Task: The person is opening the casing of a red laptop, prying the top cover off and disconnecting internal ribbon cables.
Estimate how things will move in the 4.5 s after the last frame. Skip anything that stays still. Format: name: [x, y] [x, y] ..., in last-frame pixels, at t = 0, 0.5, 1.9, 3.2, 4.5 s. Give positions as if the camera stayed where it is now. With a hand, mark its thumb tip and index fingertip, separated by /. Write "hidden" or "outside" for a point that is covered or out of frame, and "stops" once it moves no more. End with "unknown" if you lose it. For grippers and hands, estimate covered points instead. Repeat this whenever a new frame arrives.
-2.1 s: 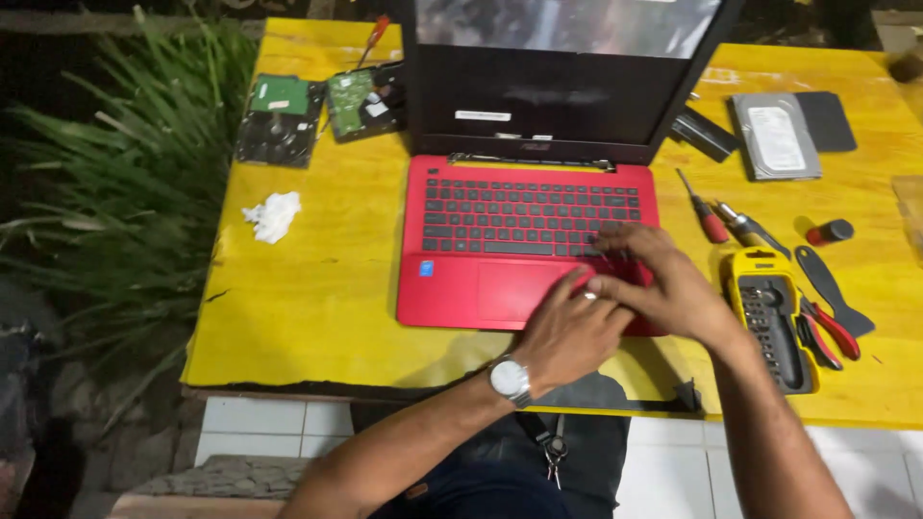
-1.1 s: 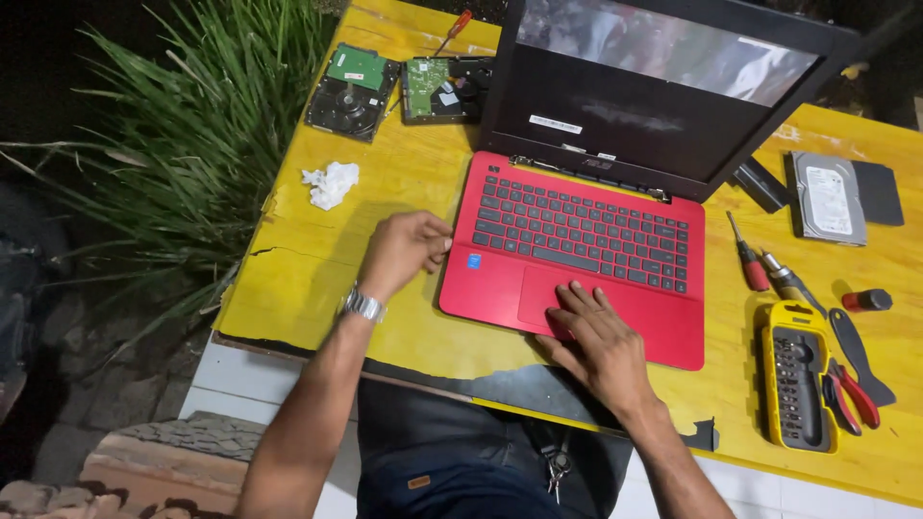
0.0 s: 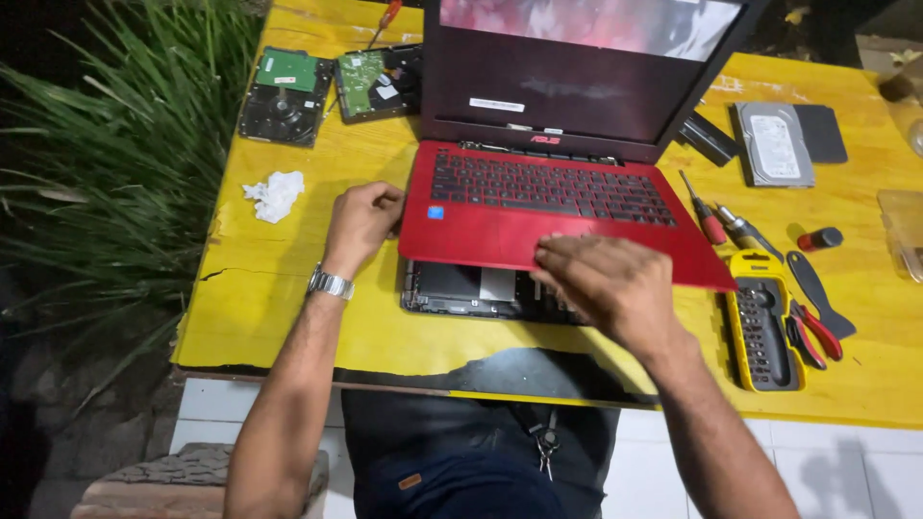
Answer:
red laptop keyboard top cover: [554, 211] [565, 186] [565, 214] [560, 268] [605, 146]
left hand: [406, 207]/[408, 202] [422, 221]/[422, 215] [428, 228]/[437, 210] [390, 208]/[427, 210] [491, 101]/[443, 44]
right hand: [540, 270]/[537, 266] [558, 222]/[555, 221] [592, 274]/[598, 270] [674, 343]/[650, 296] [596, 268]/[604, 256]

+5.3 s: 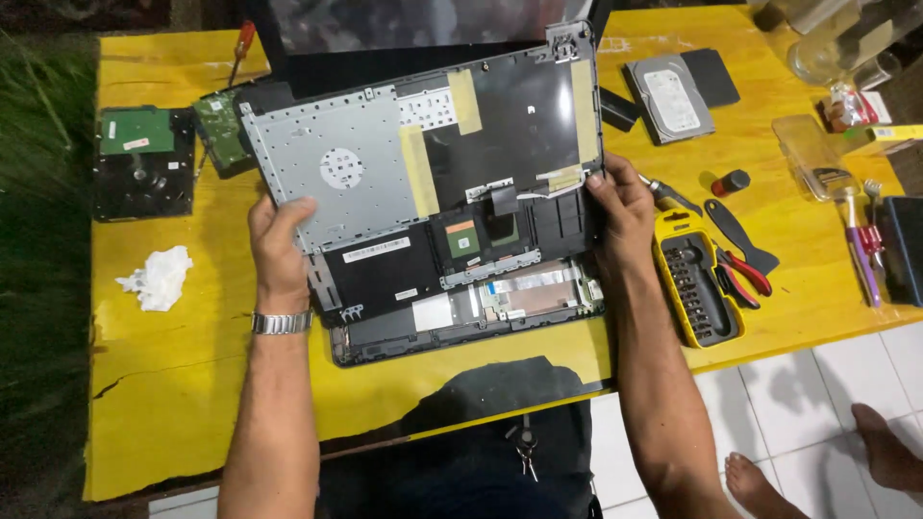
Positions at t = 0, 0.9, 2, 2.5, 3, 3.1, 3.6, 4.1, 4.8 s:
red laptop keyboard top cover: [433, 180] [449, 177] [470, 184] [469, 188] [464, 200] [461, 201] [469, 198] [491, 188] [462, 190]
left hand: [312, 199]/[308, 199] [316, 200]/[323, 196] [349, 200]/[322, 216] [340, 189]/[312, 167] [336, 186]/[315, 171] [354, 193]/[316, 172] [351, 189]/[317, 167] [334, 220]/[310, 200] [314, 225]/[314, 247]
right hand: [597, 176]/[598, 151] [553, 210]/[589, 164] [607, 181]/[606, 148] [590, 195]/[616, 162] [588, 181]/[604, 175] [577, 184]/[601, 175] [597, 181]/[607, 174] [633, 201]/[659, 187] [608, 198]/[612, 216]

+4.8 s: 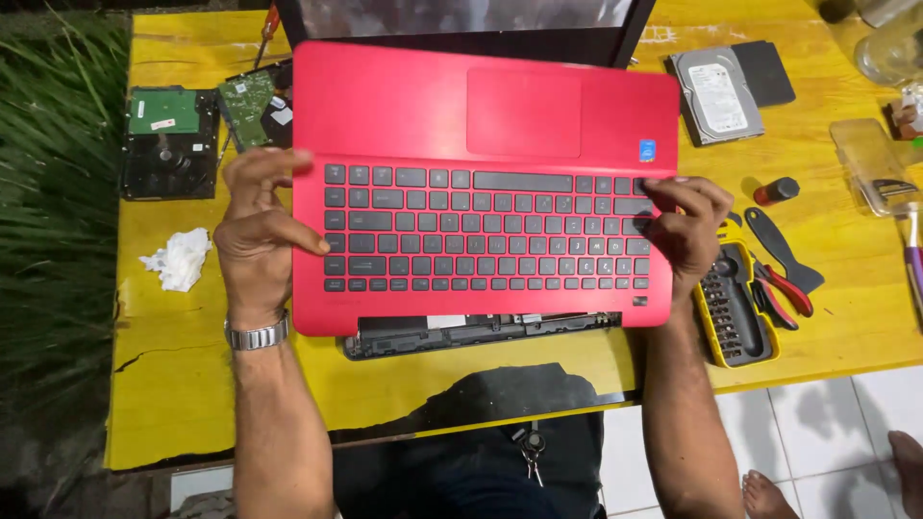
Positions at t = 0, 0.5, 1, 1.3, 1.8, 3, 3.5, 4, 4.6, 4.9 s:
red laptop keyboard top cover: [483, 190] [462, 177] [451, 135] [390, 143] [485, 237] [488, 169] [492, 173] [496, 174] [501, 180] [497, 184]
left hand: [327, 221]/[326, 243] [325, 208]/[251, 135] [399, 235]/[374, 185] [352, 223]/[336, 170] [403, 218]/[426, 172] [377, 196]/[358, 152] [381, 201]/[367, 162] [390, 205]/[371, 162] [372, 199]/[368, 164] [375, 198]/[372, 178]
right hand: [640, 205]/[643, 224] [612, 208]/[621, 206] [595, 220]/[604, 212] [602, 223]/[673, 186] [560, 246]/[561, 214] [650, 180]/[652, 179] [633, 181]/[653, 186] [609, 186]/[649, 185] [614, 193]/[654, 196] [606, 192]/[647, 192]

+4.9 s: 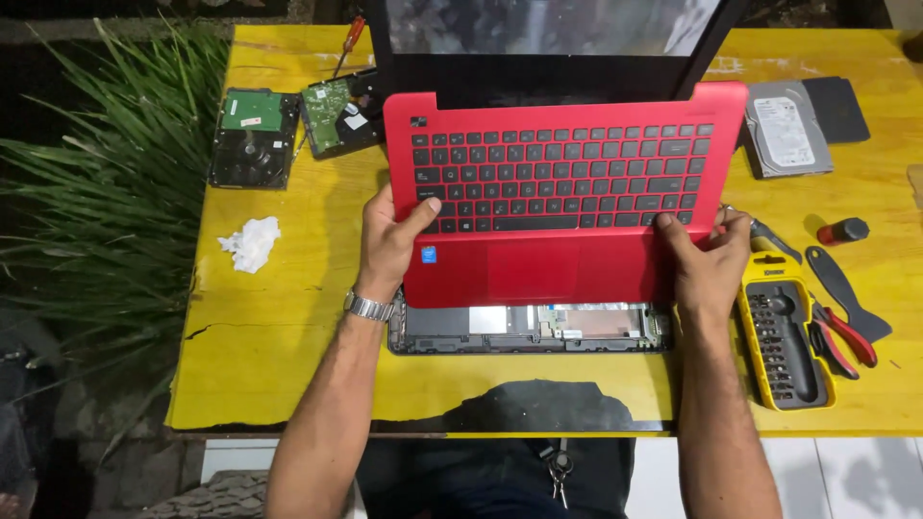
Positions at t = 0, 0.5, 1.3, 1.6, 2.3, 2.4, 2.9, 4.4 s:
red laptop keyboard top cover: [554, 200] [542, 208] [538, 217] [535, 214] [542, 221] [543, 217] [539, 218] [530, 228]
left hand: [438, 202]/[437, 185] [435, 187]/[434, 175] [408, 192]/[412, 207] [430, 186]/[428, 205] [437, 189]/[437, 206] [436, 188]/[437, 206] [432, 188]/[433, 209] [399, 189]/[405, 206]
right hand: [662, 217]/[704, 221] [664, 209]/[683, 221] [677, 203]/[664, 237] [665, 201]/[657, 228] [670, 185]/[671, 209] [666, 183]/[669, 206] [697, 178]/[680, 198] [693, 161]/[668, 190]

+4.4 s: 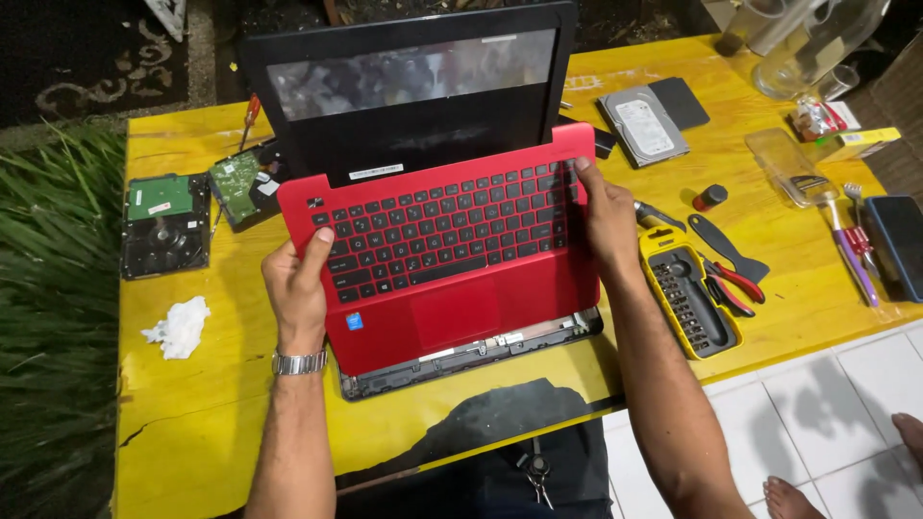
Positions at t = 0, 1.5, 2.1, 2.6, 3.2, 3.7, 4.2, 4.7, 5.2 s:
red laptop keyboard top cover: [447, 248] [447, 253] [447, 254] [447, 252] [449, 252] [449, 253] [441, 248] [435, 244] [510, 260]
left hand: [319, 239]/[329, 253] [330, 224]/[334, 240] [330, 227]/[332, 244] [330, 230]/[335, 248] [329, 230]/[336, 246] [322, 228]/[336, 245] [308, 230]/[321, 244] [293, 238]/[305, 250] [275, 245]/[284, 192]
right hand: [563, 161]/[553, 189] [473, 229]/[487, 190] [456, 221]/[477, 185] [429, 234]/[445, 193] [402, 245]/[418, 201] [372, 264]/[382, 209] [372, 293]/[378, 234] [541, 248]/[582, 204] [661, 284]/[702, 268]

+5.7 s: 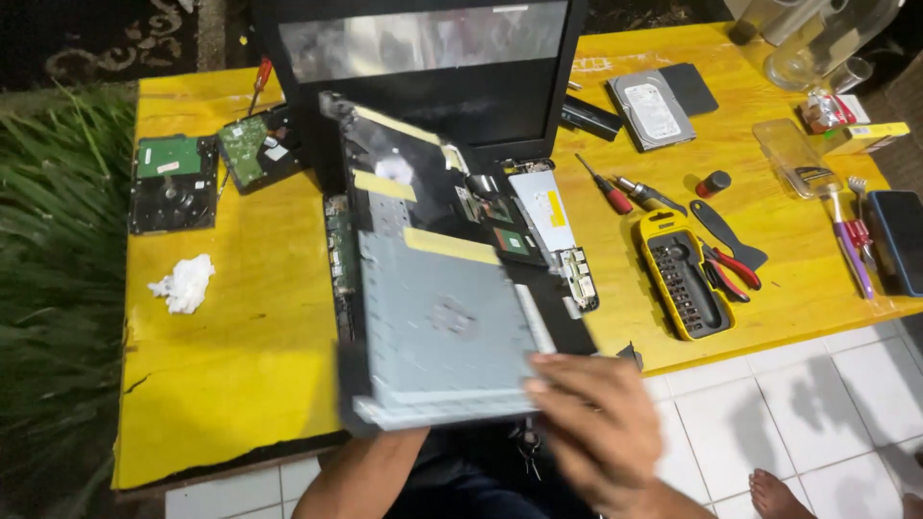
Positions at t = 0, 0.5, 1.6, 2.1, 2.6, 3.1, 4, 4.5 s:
red laptop keyboard top cover: [447, 274] [449, 231] [451, 240] [454, 256] stops
left hand: [437, 288]/[456, 298] [386, 268]/[409, 270] [286, 190]/[329, 187] [338, 186]/[319, 175] [478, 254]/[467, 260] [477, 258]/[482, 262] [468, 245]/[478, 254] [445, 226]/[453, 227]
right hand: [545, 426]/[540, 387] [598, 269]/[661, 228] [575, 217]/[580, 207] [572, 236]/[580, 220] [508, 274]/[506, 232] [497, 252]/[499, 231] [488, 246]/[483, 243] [504, 265]/[492, 252]

